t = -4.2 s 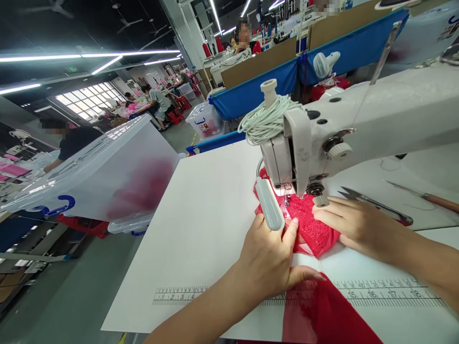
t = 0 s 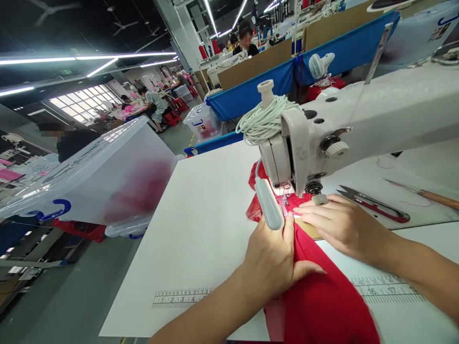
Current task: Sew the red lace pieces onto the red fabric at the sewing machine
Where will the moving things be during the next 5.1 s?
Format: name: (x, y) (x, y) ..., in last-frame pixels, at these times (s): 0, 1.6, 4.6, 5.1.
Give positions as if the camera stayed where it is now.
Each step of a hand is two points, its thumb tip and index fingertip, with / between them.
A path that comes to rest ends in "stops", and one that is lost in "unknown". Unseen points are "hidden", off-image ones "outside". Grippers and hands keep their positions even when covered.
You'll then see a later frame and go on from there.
red lace fabric piece: (319, 287) (310, 291) (335, 266) (347, 311)
left hand: (338, 280)/(294, 215) (283, 239)/(290, 212) (338, 293)/(343, 299) (320, 297)/(317, 304)

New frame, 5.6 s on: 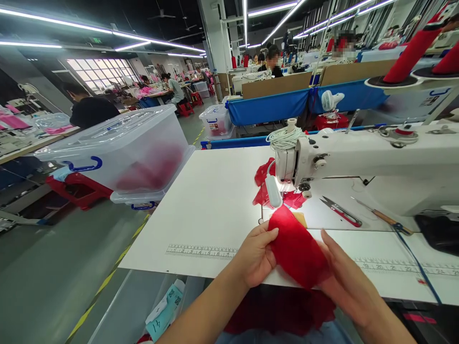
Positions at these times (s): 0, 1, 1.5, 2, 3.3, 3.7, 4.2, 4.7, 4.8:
red lace fabric piece: (298, 248) (294, 252) (295, 256) (303, 253) (307, 248) stops
left hand: (286, 229)/(289, 226) (285, 227)/(285, 218) (280, 227)/(285, 221) (283, 211)/(281, 221) (299, 234)/(284, 208) (295, 233)/(283, 206) (291, 233)/(281, 203) (293, 231)/(282, 222) (293, 231)/(276, 231)
right hand: (312, 229)/(295, 234) (305, 220)/(304, 219) (292, 222)/(284, 226) (299, 224)/(286, 218) (294, 218)/(283, 207) (295, 217)/(285, 206) (293, 216)/(284, 205) (294, 217)/(285, 206) (297, 220)/(286, 208)

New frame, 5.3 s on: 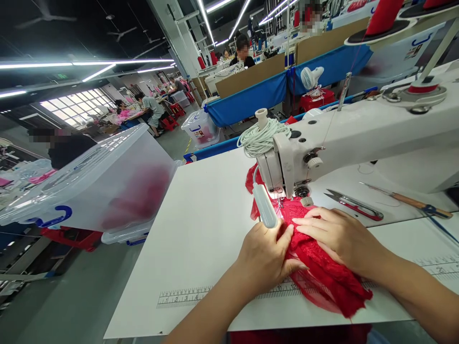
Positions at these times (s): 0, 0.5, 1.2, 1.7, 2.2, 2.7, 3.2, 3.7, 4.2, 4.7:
red lace fabric piece: (321, 260) (320, 259) (319, 252) (322, 254) (317, 252) (314, 247) (315, 247) (312, 245) (309, 241) (307, 238)
left hand: (314, 271)/(291, 230) (312, 270)/(292, 226) (308, 262)/(289, 226) (316, 274)/(293, 229) (312, 267)/(291, 224) (307, 260)/(288, 223) (309, 260)/(290, 225) (313, 272)/(290, 223) (309, 259)/(286, 218) (305, 254)/(286, 215)
right hand: (314, 233)/(297, 231) (317, 229)/(299, 230) (314, 222)/(292, 218) (310, 231)/(299, 230) (310, 229)/(299, 227) (306, 228)/(292, 220) (310, 227)/(300, 226) (306, 227)/(299, 223) (305, 226)/(295, 217) (306, 223)/(292, 210)

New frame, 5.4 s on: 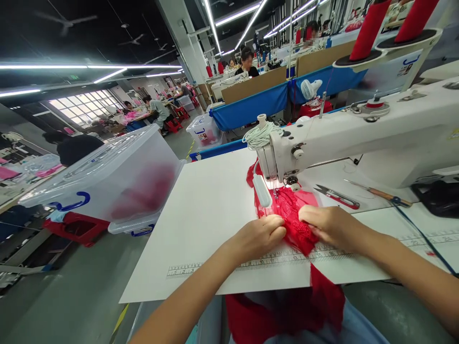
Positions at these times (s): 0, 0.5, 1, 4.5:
red lace fabric piece: (293, 218) (291, 214) (292, 195) (293, 212)
left hand: (277, 227)/(276, 237) (270, 218)/(278, 222) (279, 197)/(268, 205) (296, 239)/(281, 211)
right hand: (315, 221)/(309, 229) (304, 211)/(301, 219) (298, 192)/(295, 193) (310, 210)/(300, 215)

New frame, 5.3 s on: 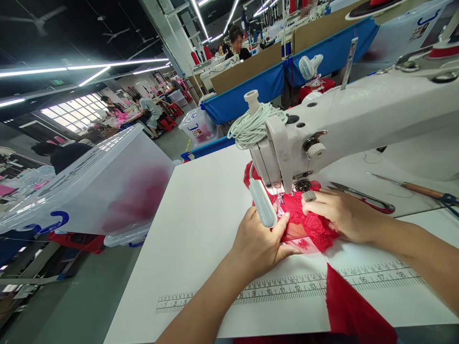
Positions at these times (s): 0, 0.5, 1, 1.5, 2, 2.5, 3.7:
red lace fabric piece: (305, 223) (308, 227) (303, 225) (298, 205) (300, 204) (302, 219) (304, 219)
left hand: (301, 250)/(285, 215) (287, 240)/(285, 254) (276, 231)/(286, 240) (281, 228)/(280, 224) (285, 215)/(280, 222) (291, 238)/(290, 222) (323, 276)/(293, 220)
right hand: (329, 215)/(320, 224) (324, 217)/(309, 227) (317, 222)/(310, 235) (314, 207)/(309, 213) (317, 204)/(303, 203) (323, 216)/(306, 222) (317, 213)/(307, 217)

